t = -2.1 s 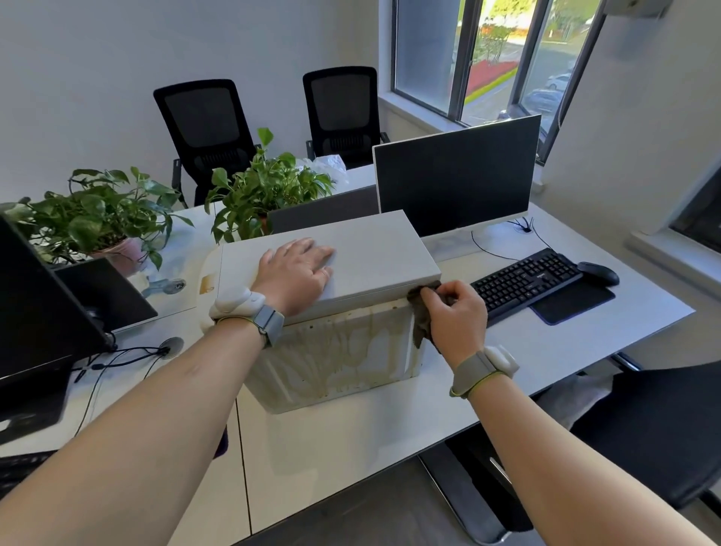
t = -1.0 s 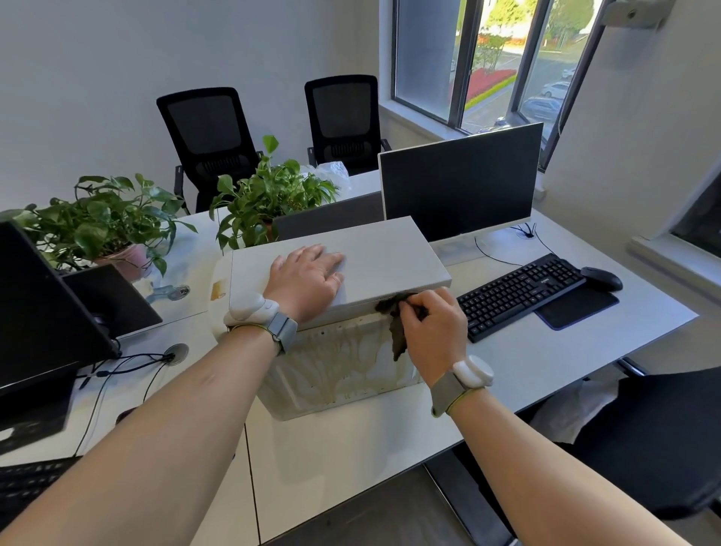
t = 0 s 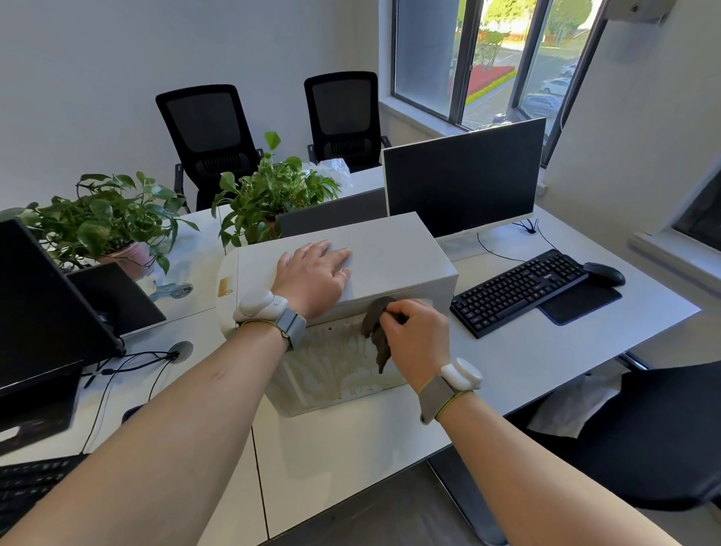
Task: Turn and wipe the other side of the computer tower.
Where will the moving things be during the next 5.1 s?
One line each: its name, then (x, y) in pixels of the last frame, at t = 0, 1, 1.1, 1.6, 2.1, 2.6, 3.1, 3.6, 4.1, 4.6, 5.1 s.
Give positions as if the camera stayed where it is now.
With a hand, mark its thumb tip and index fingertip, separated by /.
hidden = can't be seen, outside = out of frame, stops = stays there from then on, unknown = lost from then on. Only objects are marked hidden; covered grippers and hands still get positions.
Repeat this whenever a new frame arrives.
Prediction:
dark gray cloth: (377, 328) (414, 314) (419, 317) (394, 317) (355, 338) (343, 331) (328, 338) (291, 348) (355, 331) (274, 351) (274, 350)
left hand: (343, 264)/(345, 246) (344, 265)/(346, 247) (344, 265)/(346, 247) (318, 273)/(325, 255) (316, 275)/(315, 252) (316, 275)/(315, 252) (315, 275)/(315, 252) (317, 274)/(315, 251) (315, 274)/(312, 254) (317, 274)/(312, 252) (282, 278)/(296, 256)
right hand: (385, 313)/(381, 311) (408, 325)/(410, 309) (418, 322)/(419, 300) (386, 322)/(402, 299) (363, 348)/(368, 310) (341, 349)/(354, 313) (331, 350)/(337, 314) (302, 371)/(293, 334) (369, 342)/(352, 333) (274, 371)/(279, 330) (269, 367)/(282, 331)

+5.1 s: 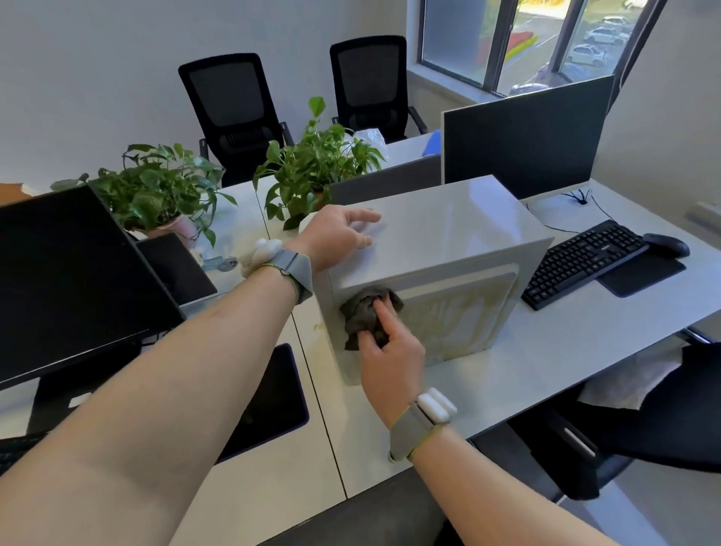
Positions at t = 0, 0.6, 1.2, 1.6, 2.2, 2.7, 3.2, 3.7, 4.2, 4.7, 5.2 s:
dark gray cloth: (367, 314) (328, 314) (325, 336) (335, 329) (339, 357) (343, 351) (340, 351) (328, 363) (321, 348) (350, 396) (332, 348)
right hand: (364, 331)/(374, 295) (339, 332)/(333, 306) (346, 348)/(333, 324) (347, 341)/(344, 318) (353, 363)/(346, 345) (341, 352)/(342, 343) (340, 349)/(342, 343) (332, 363)/(331, 359) (334, 329)/(341, 336) (362, 369)/(348, 379) (342, 323)/(337, 332)

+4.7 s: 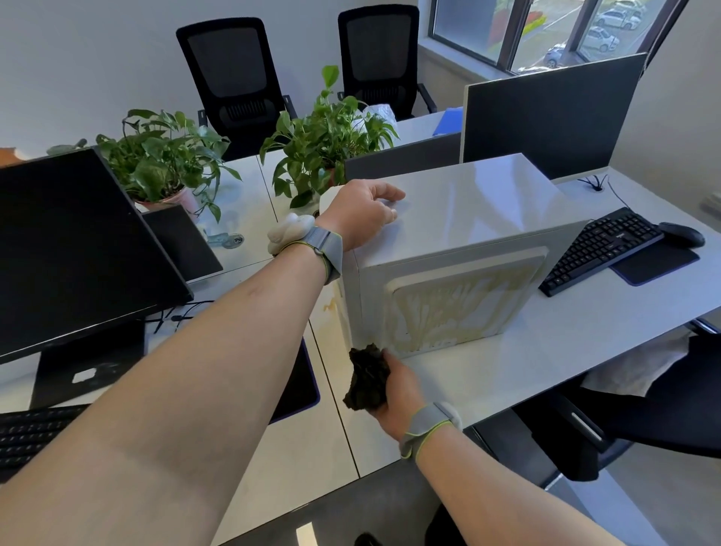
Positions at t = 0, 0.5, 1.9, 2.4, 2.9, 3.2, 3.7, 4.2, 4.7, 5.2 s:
dark gray cloth: (367, 377) (352, 329) (367, 339) (370, 388) (361, 370) (363, 357) (366, 369) (373, 370) (368, 320) (393, 287)
left hand: (391, 211)/(404, 194) (393, 221)/(410, 207) (418, 215)/(410, 207) (417, 220)/(410, 206) (417, 219)/(408, 206) (417, 219)/(409, 204) (417, 220)/(414, 201) (416, 221)/(413, 202) (415, 221)/(411, 202) (416, 223)/(416, 194)
right hand: (381, 350)/(365, 361) (363, 304)/(357, 313) (370, 334)/(365, 330) (378, 387)/(360, 382) (371, 371)/(353, 363) (373, 352)/(357, 350) (375, 366)/(369, 359) (372, 365)/(377, 360) (369, 307)/(368, 297) (399, 265)/(401, 273)

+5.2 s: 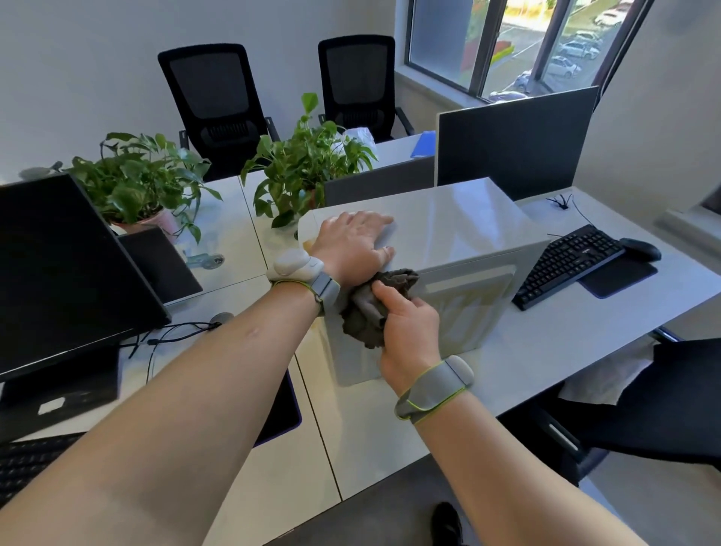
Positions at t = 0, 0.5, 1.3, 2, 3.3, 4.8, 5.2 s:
dark gray cloth: (370, 307) (401, 253) (464, 224) (534, 253) (513, 322) (528, 348) (497, 365)
left hand: (391, 245)/(391, 217) (389, 240)/(398, 228) (404, 228)/(397, 211) (409, 229)/(401, 214) (456, 224)/(430, 209) (466, 222)/(474, 202) (499, 221)/(480, 207)
right hand: (374, 286)/(376, 293) (401, 278)/(401, 253) (453, 237)/(458, 237) (533, 277)/(535, 247) (525, 332)/(510, 316) (527, 325)/(522, 332) (494, 349)/(494, 355)

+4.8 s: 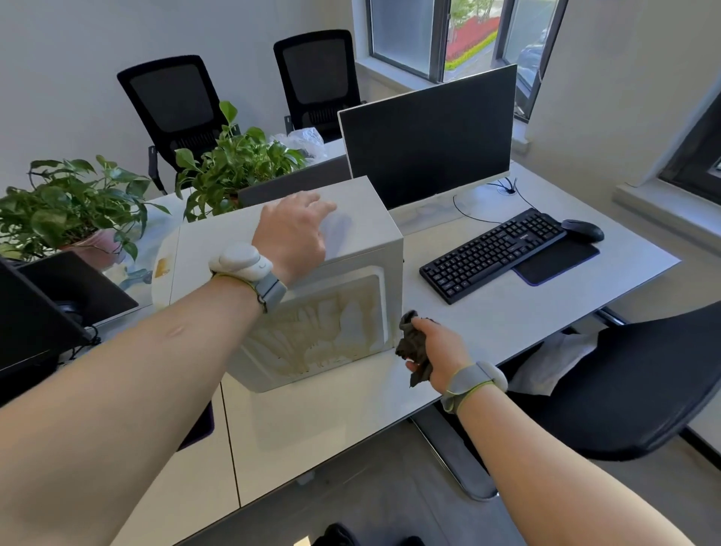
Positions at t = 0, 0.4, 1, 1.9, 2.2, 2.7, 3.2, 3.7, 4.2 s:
dark gray cloth: (412, 347) (398, 365) (392, 345) (390, 293) (409, 327) (386, 354) (392, 337) (398, 285) (376, 298)
left hand: (318, 226)/(331, 204) (354, 222)/(346, 208) stops
right hand: (410, 324)/(409, 331) (393, 348)/(400, 353) (392, 329)/(394, 335) (398, 283)/(393, 278) (421, 317)/(413, 313) (385, 355)/(388, 347) (401, 337)/(397, 333) (406, 295)/(402, 289) (366, 299)/(373, 296)

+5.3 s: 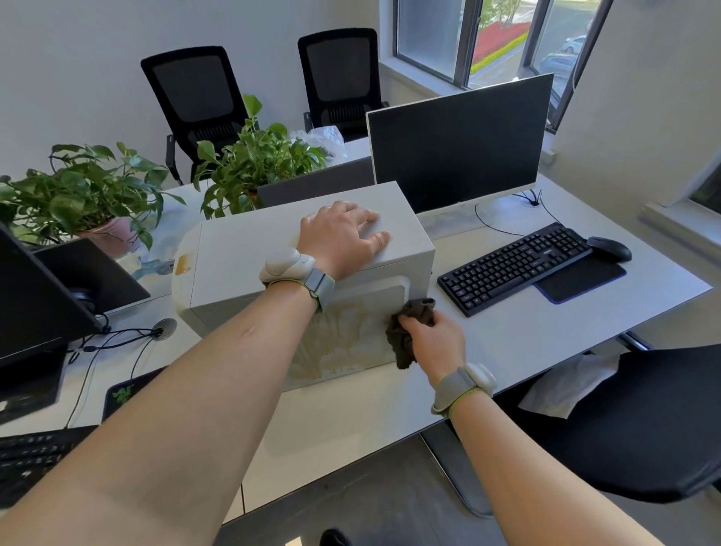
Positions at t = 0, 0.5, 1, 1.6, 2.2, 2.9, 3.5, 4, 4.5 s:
white computer tower: (313, 284) (313, 284) (313, 284) (313, 284) (313, 284) (313, 284) (311, 285) (307, 265) (300, 262)
dark gray cloth: (407, 329) (398, 330) (399, 337) (410, 377) (389, 328) (387, 337) (340, 226) (323, 177) (334, 145)
left hand: (386, 228)/(375, 213) (386, 229)/(375, 213) (386, 230)/(376, 213) (385, 230)/(376, 213) (384, 230)/(376, 213) (389, 232)/(374, 213) (346, 278)/(319, 228) (323, 213)/(303, 200) (293, 187)/(285, 176)
right hand: (404, 315)/(408, 325) (392, 318)/(398, 326) (394, 326)/(395, 335) (412, 366)/(415, 373) (390, 326)/(394, 319) (394, 333)/(394, 327) (348, 240)/(359, 231) (331, 179)/(342, 179) (335, 145)/(344, 135)

